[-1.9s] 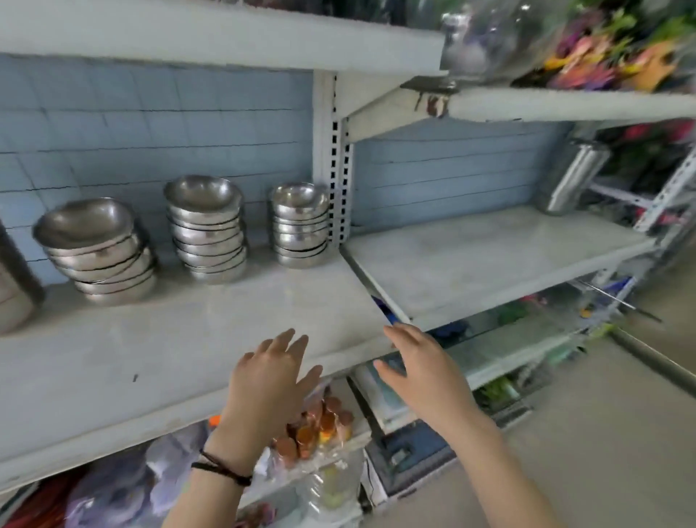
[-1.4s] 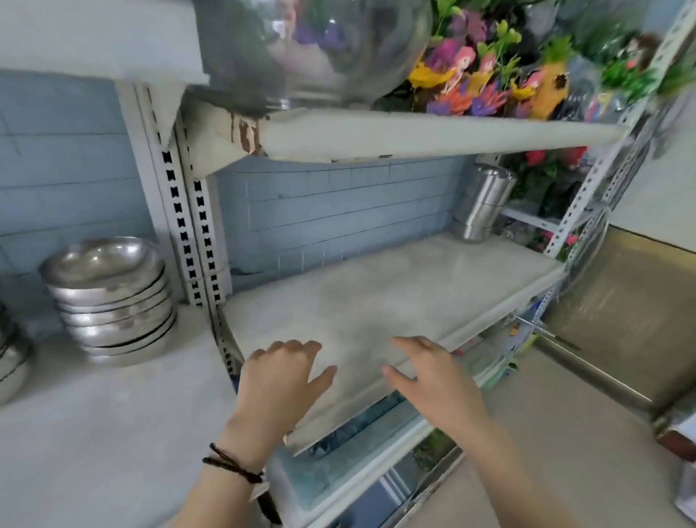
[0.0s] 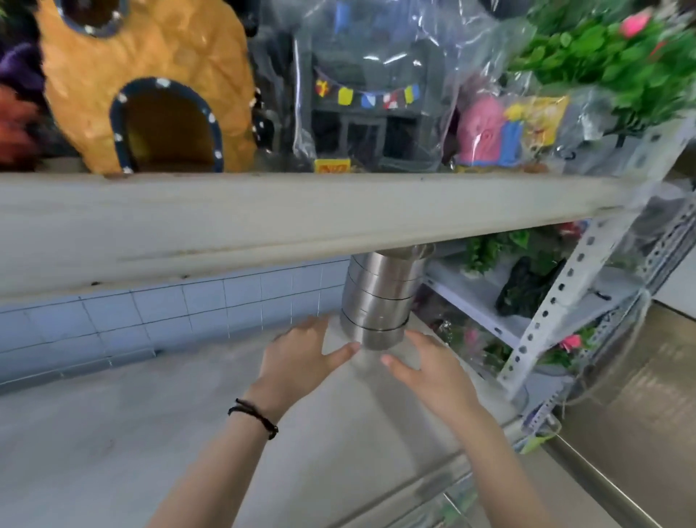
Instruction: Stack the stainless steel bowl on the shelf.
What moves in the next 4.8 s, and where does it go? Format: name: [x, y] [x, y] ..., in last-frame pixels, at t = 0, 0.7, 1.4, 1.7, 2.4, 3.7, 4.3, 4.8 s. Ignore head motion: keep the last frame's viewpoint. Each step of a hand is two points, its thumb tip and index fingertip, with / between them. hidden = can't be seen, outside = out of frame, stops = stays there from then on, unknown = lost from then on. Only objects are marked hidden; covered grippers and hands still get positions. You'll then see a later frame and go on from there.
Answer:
stack of large steel bowls: [381, 296] [391, 295] [335, 312] [194, 406] hidden hidden hidden hidden
left hand: [357, 341]/[330, 313] [397, 295]/[346, 271] [345, 338]/[280, 306] [195, 473]/[89, 425] unknown
right hand: [384, 354]/[400, 326] [394, 302]/[415, 261] [346, 341]/[365, 281] [191, 497]/[244, 361] unknown

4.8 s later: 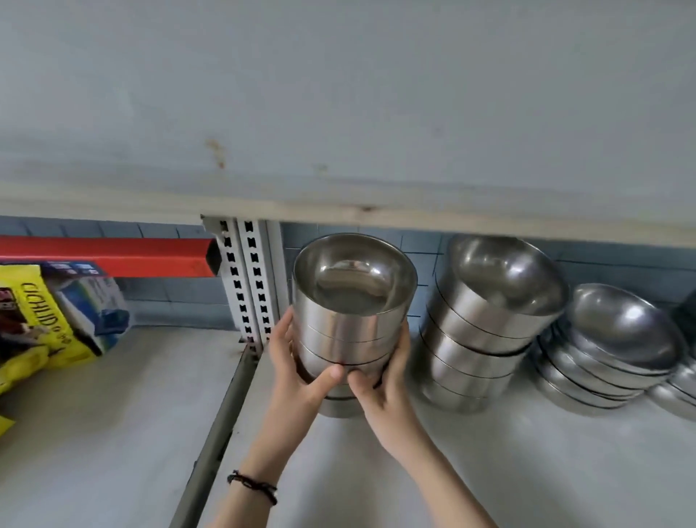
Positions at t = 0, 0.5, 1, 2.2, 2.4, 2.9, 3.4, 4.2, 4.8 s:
left hand: [350, 364]/[298, 307] [349, 366]/[295, 308] [348, 362]/[293, 322] [364, 359]/[299, 298] [360, 352]/[303, 295] [365, 393]/[300, 310] [369, 395]/[298, 318] [360, 388]/[285, 310] [358, 387]/[290, 305]
right hand: [345, 368]/[396, 311] [346, 377]/[391, 317] [350, 366]/[393, 306] [366, 359]/[402, 301] [344, 380]/[399, 297] [345, 397]/[407, 306] [339, 406]/[394, 315] [346, 395]/[401, 316] [343, 395]/[395, 319]

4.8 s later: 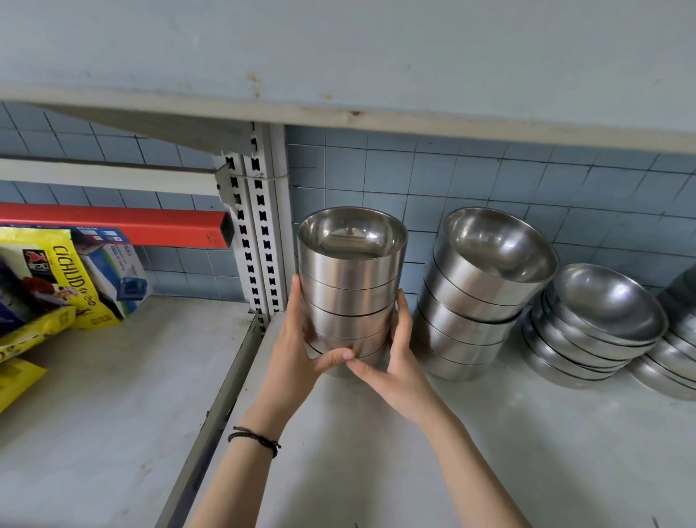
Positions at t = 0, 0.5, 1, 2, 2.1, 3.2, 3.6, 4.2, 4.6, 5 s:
left hand: [358, 346]/[297, 272] [349, 308]/[298, 258] [347, 313]/[300, 260] [474, 428]/[443, 352] [512, 429]/[474, 346] [495, 304]/[431, 256] [491, 317]/[430, 262] [439, 404]/[421, 355] [522, 525]/[498, 451] [649, 467]/[599, 387]
right hand: [343, 355]/[394, 287] [361, 308]/[402, 260] [360, 310]/[399, 261] [494, 424]/[492, 368] [519, 427]/[516, 369] [497, 312]/[529, 259] [496, 316]/[528, 265] [516, 365]/[517, 322] [621, 449]/[602, 396] outside

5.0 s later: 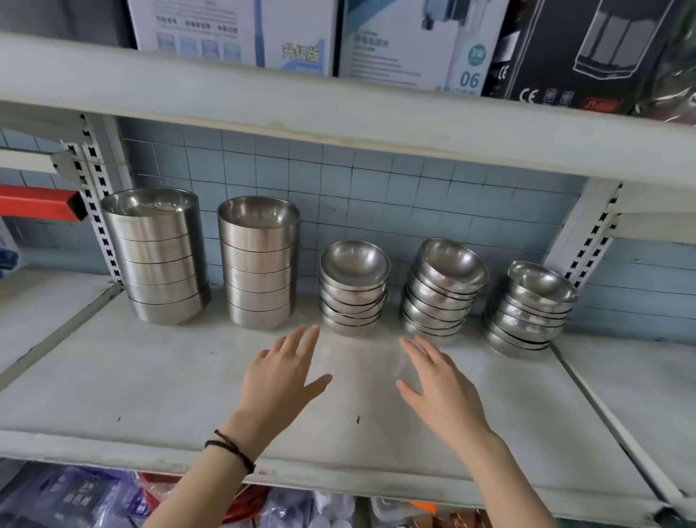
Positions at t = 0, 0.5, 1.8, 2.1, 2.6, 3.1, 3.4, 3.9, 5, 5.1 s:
left hand: [335, 367]/[317, 315] [349, 310]/[315, 256] [351, 278]/[327, 245] [357, 294]/[324, 246] [361, 304]/[325, 246] [361, 308]/[326, 249] [351, 324]/[329, 261] [356, 320]/[325, 263] [355, 263]/[326, 240] [356, 270]/[322, 239]
right hand: [397, 374]/[401, 331] [370, 317]/[397, 273] [350, 299]/[390, 252] [347, 314]/[389, 255] [348, 307]/[396, 256] [347, 304]/[398, 259] [353, 316]/[397, 258] [352, 312]/[390, 253] [359, 292]/[386, 251] [359, 290]/[387, 249]

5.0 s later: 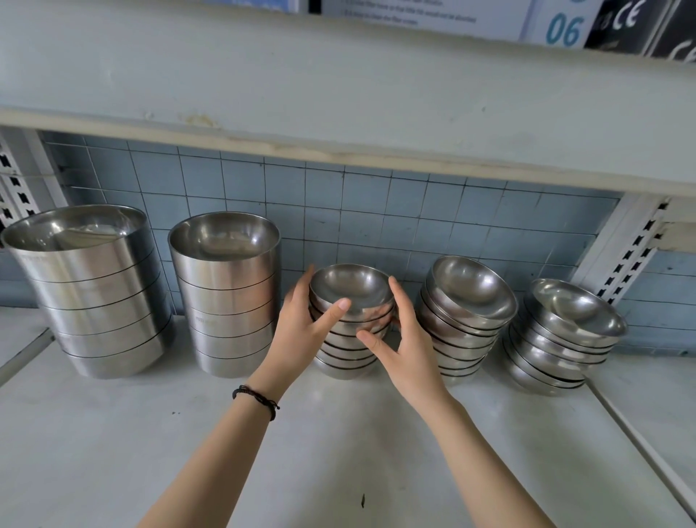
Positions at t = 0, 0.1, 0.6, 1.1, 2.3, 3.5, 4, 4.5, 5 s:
left hand: [352, 296]/[314, 263] [353, 306]/[309, 263] [353, 333]/[307, 275] [353, 346]/[328, 304] [356, 363]/[312, 296] [490, 438]/[453, 387] [493, 343]/[418, 278] [494, 326]/[422, 273] [489, 319]/[414, 271]
right hand: [358, 332]/[390, 277] [358, 330]/[391, 275] [354, 340]/[392, 281] [355, 346]/[397, 293] [357, 346]/[396, 293] [549, 444]/[537, 392] [502, 350]/[519, 305] [492, 326]/[511, 276] [486, 320]/[504, 270]

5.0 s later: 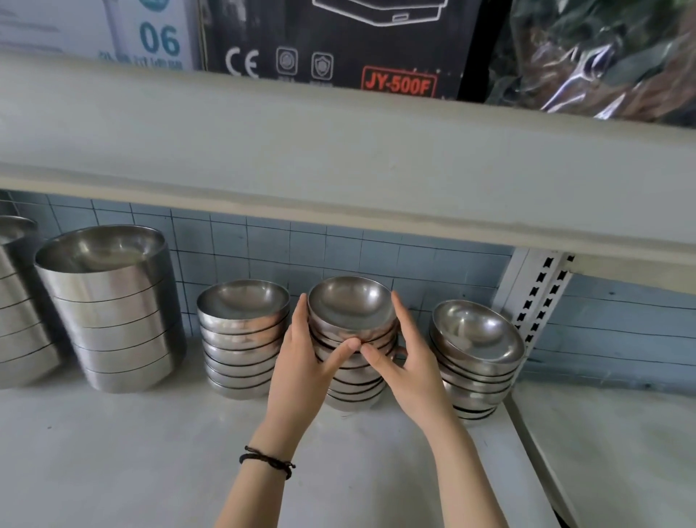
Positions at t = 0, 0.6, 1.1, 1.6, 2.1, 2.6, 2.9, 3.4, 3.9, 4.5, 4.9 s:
left hand: [360, 341]/[303, 289] [368, 338]/[315, 294] [368, 346]/[315, 301] [363, 363]/[309, 307] [366, 361]/[313, 307] [350, 393]/[312, 324] [357, 392]/[308, 329] [361, 394]/[304, 325] [368, 387]/[310, 318] [366, 380]/[318, 321] [365, 379]/[324, 325]
right hand: [361, 343]/[392, 290] [368, 357]/[411, 301] [362, 352]/[405, 302] [362, 360]/[404, 307] [360, 367]/[403, 315] [358, 380]/[414, 311] [359, 378]/[412, 308] [357, 396]/[409, 320] [351, 394]/[413, 328] [341, 395]/[411, 324] [338, 391]/[410, 324]

